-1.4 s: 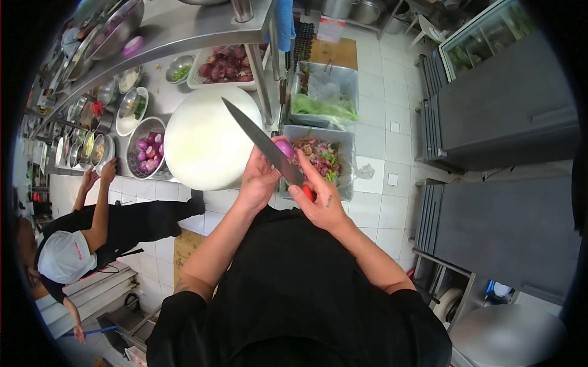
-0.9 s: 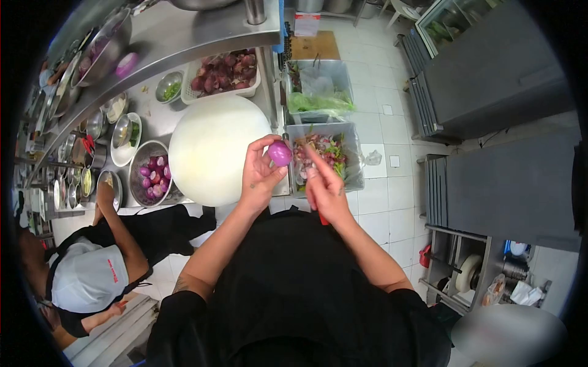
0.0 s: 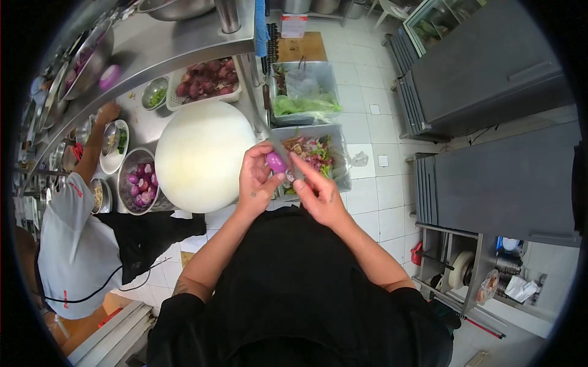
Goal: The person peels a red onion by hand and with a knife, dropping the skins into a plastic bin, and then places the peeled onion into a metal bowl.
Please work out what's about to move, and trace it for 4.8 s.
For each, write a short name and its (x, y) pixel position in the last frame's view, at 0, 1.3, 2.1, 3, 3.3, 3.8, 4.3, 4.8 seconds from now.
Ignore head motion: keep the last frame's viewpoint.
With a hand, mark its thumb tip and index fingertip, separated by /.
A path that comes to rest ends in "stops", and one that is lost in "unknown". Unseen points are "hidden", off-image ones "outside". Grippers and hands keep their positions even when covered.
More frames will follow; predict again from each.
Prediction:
chef's knife with red handle: (283, 158) (322, 153) (331, 162) (322, 179) (348, 156) (294, 164) (289, 168) (329, 175)
red onion: (277, 162) (136, 179) hidden hidden hidden hidden hidden hidden
red onion: hidden hidden hidden hidden (205, 102) (295, 164) (287, 178) (292, 175)
left hand: (283, 175)/(270, 148) (139, 175)/(127, 172) (270, 161)/(274, 152) (233, 85)/(228, 77) (203, 98)/(203, 93) (293, 163)/(289, 157) (292, 175)/(283, 166) (287, 170)/(286, 160)
right hand: (295, 184)/(297, 153) (326, 156)/(323, 170) (336, 183)/(338, 172) (316, 196)/(322, 192) (347, 182)/(351, 176) (319, 182)/(322, 170) (311, 194)/(315, 183) (338, 195)/(343, 192)

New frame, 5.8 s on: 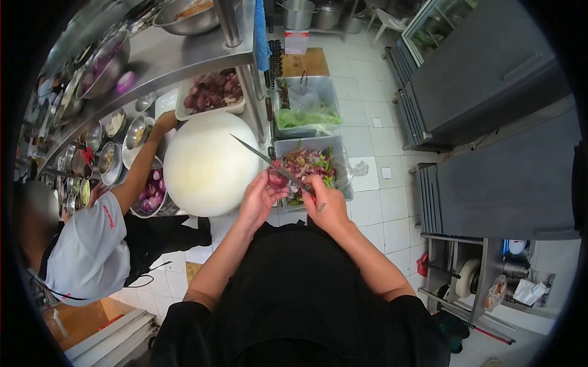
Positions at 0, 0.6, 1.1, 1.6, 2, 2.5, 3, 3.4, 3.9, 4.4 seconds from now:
chef's knife with red handle: (280, 171) (271, 174) (282, 180) (332, 184) (301, 168) (282, 168) (270, 175) (269, 170) (254, 177) (257, 168)
red onion: (277, 178) (275, 179) (282, 182) (303, 187) (271, 156) (268, 179) (259, 181) (258, 171) (263, 169) (259, 172)
left hand: (263, 171)/(274, 164) (277, 179)/(276, 171) (284, 184)/(283, 176) (294, 184)/(302, 183) (254, 154)/(279, 154) (257, 178)/(273, 168) (258, 192)/(260, 166) (253, 175)/(257, 155) (271, 184)/(258, 153) (269, 184)/(256, 156)
right hand: (305, 195)/(307, 182) (302, 196)/(304, 184) (309, 199)/(314, 192) (342, 204)/(348, 199) (308, 195)/(318, 198) (292, 194)/(300, 195) (287, 199)/(297, 199) (288, 192)/(287, 164) (275, 206)/(277, 167) (274, 199)/(277, 168)

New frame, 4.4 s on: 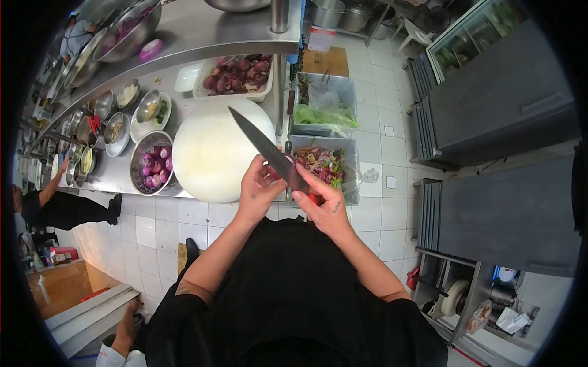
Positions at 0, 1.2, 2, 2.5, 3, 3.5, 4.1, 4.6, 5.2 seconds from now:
chef's knife with red handle: (279, 162) (316, 166) (287, 161) (335, 161) (286, 167) (299, 159) (286, 166) stops
red onion: (280, 167) (291, 157) (291, 161) (293, 158) (297, 163) (294, 170) (294, 165) stops
left hand: (290, 181)/(279, 149) (294, 167)/(289, 144) (297, 175)/(281, 150) (282, 161)/(289, 148) (289, 169)/(296, 160) (286, 165)/(300, 159) (288, 168)/(296, 159) (289, 164)/(296, 156) (288, 164)/(296, 154)
right hand: (293, 196)/(300, 166) (317, 177)/(325, 153) (300, 193)/(308, 159) (335, 165)/(331, 157) (302, 197)/(312, 161) (310, 186)/(315, 161) (308, 194)/(311, 162) stops

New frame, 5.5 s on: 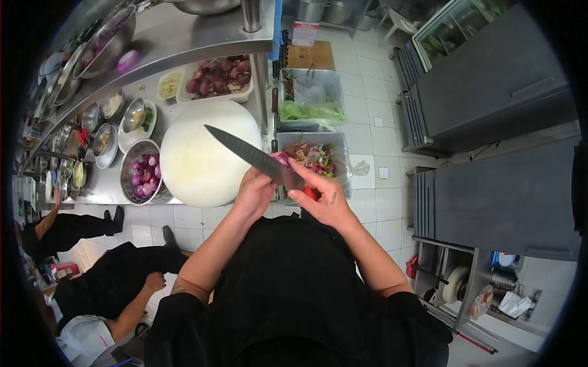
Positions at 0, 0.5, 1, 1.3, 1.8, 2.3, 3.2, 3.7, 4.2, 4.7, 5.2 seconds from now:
chef's knife with red handle: (268, 166) (321, 151) (291, 162) (284, 153) (311, 158) (277, 157) (321, 145) (338, 147) (276, 157) (320, 149) (321, 152)
red onion: (279, 163) (279, 163) (280, 158) (278, 159) (275, 157) (277, 161) (278, 156) (282, 162) (278, 164) (278, 166) (141, 168)
left hand: (273, 167)/(280, 154) (271, 162)/(281, 146) (275, 157)/(279, 141) (274, 162)/(276, 139) (272, 158)/(279, 141) (281, 165)/(276, 147) (267, 156)/(279, 146) (267, 157)/(285, 148) (277, 160)/(278, 148) (266, 160)/(281, 152) (133, 165)/(139, 159)
right hand: (293, 193)/(292, 162) (320, 158)/(318, 145) (301, 183)/(309, 149) (297, 182)/(295, 156) (312, 164)/(307, 146) (297, 188)/(304, 152) (325, 157)/(319, 141) (342, 150)/(333, 143) (298, 186)/(305, 151) (324, 162)/(318, 148) (328, 173)/(329, 156)

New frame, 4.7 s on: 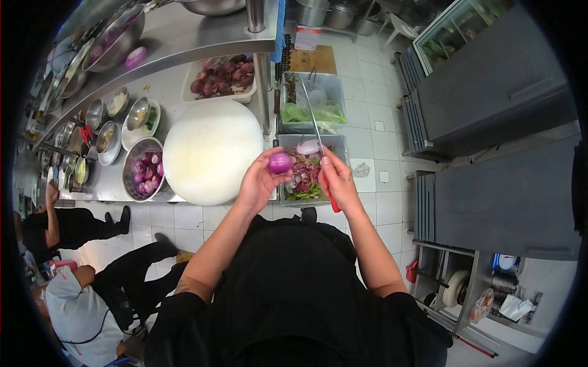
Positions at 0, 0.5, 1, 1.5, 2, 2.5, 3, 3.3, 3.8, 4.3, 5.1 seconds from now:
chef's knife with red handle: (321, 147) (322, 151) (320, 158) (328, 158) (322, 179) (332, 194) (326, 171) (308, 162) (294, 157) (274, 164) (329, 176)
red onion: (279, 163) (144, 164) hidden hidden hidden hidden hidden hidden hidden hidden hidden
red onion: hidden hidden hidden hidden hidden hidden (201, 101) (265, 147) (282, 166) (271, 172) (291, 176)
left hand: (267, 157)/(283, 150) (136, 162)/(142, 156) (227, 162)/(220, 151) (239, 146)/(241, 139) (197, 65)/(196, 58) (199, 74)/(198, 66) (202, 99)/(202, 95) (273, 154)/(257, 141) (284, 170)/(277, 162) (275, 170)/(271, 165) (288, 170)/(293, 159)
right hand: (324, 160)/(318, 146) (329, 171)/(329, 155) (333, 183)/(341, 158) (326, 176)/(335, 159) (315, 199)/(327, 188) (324, 215)/(338, 204) (326, 191)/(332, 186) (317, 175)/(321, 166) (307, 177)/(310, 170) (296, 188)/(299, 178) (335, 194)/(342, 192)

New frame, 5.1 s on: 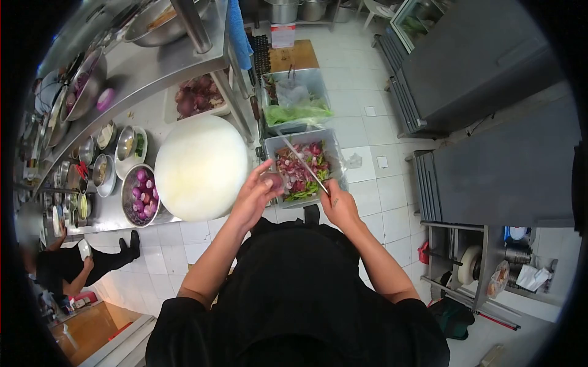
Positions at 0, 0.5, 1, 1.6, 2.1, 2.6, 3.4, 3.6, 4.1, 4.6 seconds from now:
chef's knife with red handle: (314, 176) (256, 177) (246, 185) (261, 183) (316, 183) (280, 170) (260, 178) (262, 182) (246, 176) (235, 185)
red onion: (273, 183) (259, 180) (254, 182) (268, 181) (281, 187) (258, 159) (249, 183) (251, 184) (252, 175) (255, 178)
left hand: (268, 179)/(273, 166) (256, 182)/(259, 170) (252, 184)/(256, 178) (263, 185)/(268, 176) (271, 186)/(280, 186) (245, 160)/(265, 155) (247, 197)/(246, 175) (249, 199)/(248, 174) (236, 176)/(251, 168) (242, 185)/(255, 175)
right hand: (323, 193)/(330, 190) (289, 198)/(291, 184) (279, 201)/(283, 191) (294, 202)/(299, 194) (332, 201)/(336, 197) (287, 192)/(295, 193) (280, 202)/(289, 201) (282, 204)/(290, 200) (270, 206)/(267, 176) (263, 210)/(262, 167)

